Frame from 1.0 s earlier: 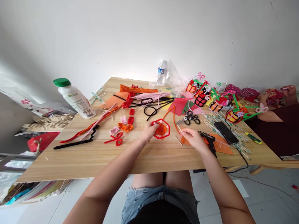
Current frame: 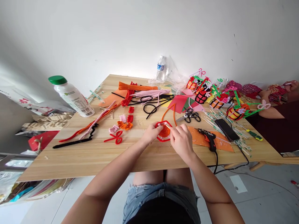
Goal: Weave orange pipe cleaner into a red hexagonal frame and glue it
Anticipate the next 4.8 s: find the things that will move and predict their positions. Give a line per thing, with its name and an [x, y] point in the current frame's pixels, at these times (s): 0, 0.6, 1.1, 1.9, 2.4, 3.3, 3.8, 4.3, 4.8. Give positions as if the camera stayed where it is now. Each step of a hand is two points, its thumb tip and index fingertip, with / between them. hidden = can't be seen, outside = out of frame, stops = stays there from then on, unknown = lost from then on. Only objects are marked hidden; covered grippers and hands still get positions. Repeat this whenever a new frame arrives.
small pale stick: [169, 127] [169, 127] [168, 127] [169, 127] [170, 129] [172, 131] [172, 131] [172, 132] [197, 132]
right hand: [173, 131]/[169, 129] [173, 131]/[169, 132] [172, 131]/[168, 131] [173, 131]/[169, 130] [174, 132]/[171, 134] [175, 134]/[172, 134] [176, 134]/[173, 134] [177, 140]/[171, 135] [201, 136]/[198, 133]

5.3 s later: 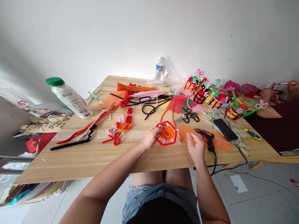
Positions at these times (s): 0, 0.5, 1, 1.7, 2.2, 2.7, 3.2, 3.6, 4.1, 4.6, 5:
red hexagonal frame with orange coil: [166, 133] [167, 135] [167, 132] [167, 154] [165, 134] [160, 124] [161, 124] [159, 128] [162, 133] [167, 135] [168, 134]
long orange pipe cleaner: [162, 118] [162, 118] [162, 118] [162, 118] [163, 115] [179, 128] [214, 112] [208, 145] [207, 152] [215, 156] [205, 160]
left hand: [163, 129]/[164, 128] [164, 131]/[167, 129] [165, 130]/[168, 127] [172, 139]/[172, 147] [162, 122]/[166, 126] [156, 117]/[160, 119] [157, 117]/[162, 118] [156, 121]/[163, 121] [160, 125]/[165, 125] [164, 125]/[166, 128] [164, 126]/[167, 128]
right hand: [189, 135]/[186, 134] [175, 138]/[174, 139] [174, 132]/[173, 134] [197, 105]/[193, 110] [171, 105]/[168, 108] [163, 114]/[163, 116] [202, 112]/[203, 110] [189, 137]/[191, 135] [180, 142]/[178, 138] [191, 135]/[187, 132] [180, 140]/[174, 136]

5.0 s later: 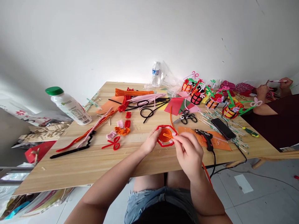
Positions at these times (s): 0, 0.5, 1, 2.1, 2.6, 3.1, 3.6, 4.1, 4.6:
red hexagonal frame with orange coil: [166, 136] [166, 138] [167, 139] [162, 140] [163, 140] [158, 134] [173, 141] [190, 139] [164, 141]
long orange pipe cleaner: [199, 158] [203, 164] [202, 165] [194, 162] [193, 159] [187, 139] [182, 141] stops
black hot glue gun: [207, 137] [207, 137] [207, 137] [207, 137] [207, 137] [207, 137] [206, 136] [239, 129] [213, 153]
left hand: [162, 128]/[165, 130] [164, 130]/[168, 128] [166, 132]/[168, 130] [166, 133]/[162, 135] [163, 131]/[161, 132] [156, 127]/[157, 126] [173, 134]/[176, 134] [190, 133]/[193, 134] [162, 133]/[164, 132]
right hand: [176, 141]/[171, 138] [176, 136]/[170, 134] [176, 135]/[170, 133] [170, 134]/[166, 136] [169, 133]/[166, 134] [185, 128]/[181, 129] [205, 142]/[207, 142] [230, 134]/[228, 135] [206, 161]/[199, 160]

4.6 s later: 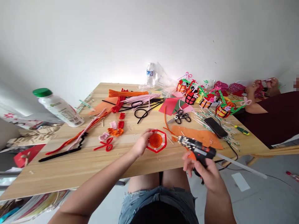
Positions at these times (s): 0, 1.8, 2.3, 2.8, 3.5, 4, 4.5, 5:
black hot glue gun: [200, 151] [157, 140] hidden hidden [165, 144] stops
right hand: [195, 159]/[189, 158] [161, 148]/[162, 140] unknown

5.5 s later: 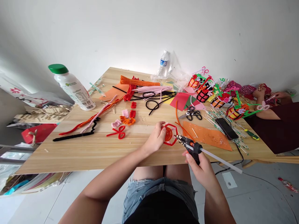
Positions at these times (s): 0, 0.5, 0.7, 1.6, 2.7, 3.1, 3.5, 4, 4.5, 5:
black hot glue gun: [190, 144] [190, 146] [190, 146] [191, 146] [190, 152] [191, 152] [192, 152] [190, 150] stops

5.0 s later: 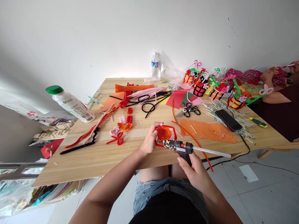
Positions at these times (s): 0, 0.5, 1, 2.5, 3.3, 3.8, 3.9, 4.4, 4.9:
red hexagonal frame with orange coil: [165, 136] [165, 136] [165, 137] [165, 134] [159, 128] [159, 130] [159, 130] [161, 132] [163, 133]
long orange pipe cleaner: [196, 141] [196, 141] [196, 141] [196, 141] [196, 141] [196, 129] [198, 128] [211, 106] [190, 127]
black hot glue gun: [182, 148] [182, 144] [180, 141] [202, 140] [211, 121] stops
left hand: [156, 130]/[162, 125] [158, 130]/[163, 125] [159, 130]/[164, 126] [158, 129]/[162, 124] [151, 124]/[153, 120] [154, 123]/[158, 123] [153, 123]/[158, 123] [156, 124]/[160, 124] [159, 127]/[162, 125]
right hand: [179, 157]/[176, 148] [179, 151]/[174, 145] [176, 149]/[173, 141] [197, 145]/[192, 142] [210, 121]/[211, 121] [185, 126]/[184, 128] [188, 124]/[185, 126] [184, 114]/[182, 106] [176, 127]/[174, 126]

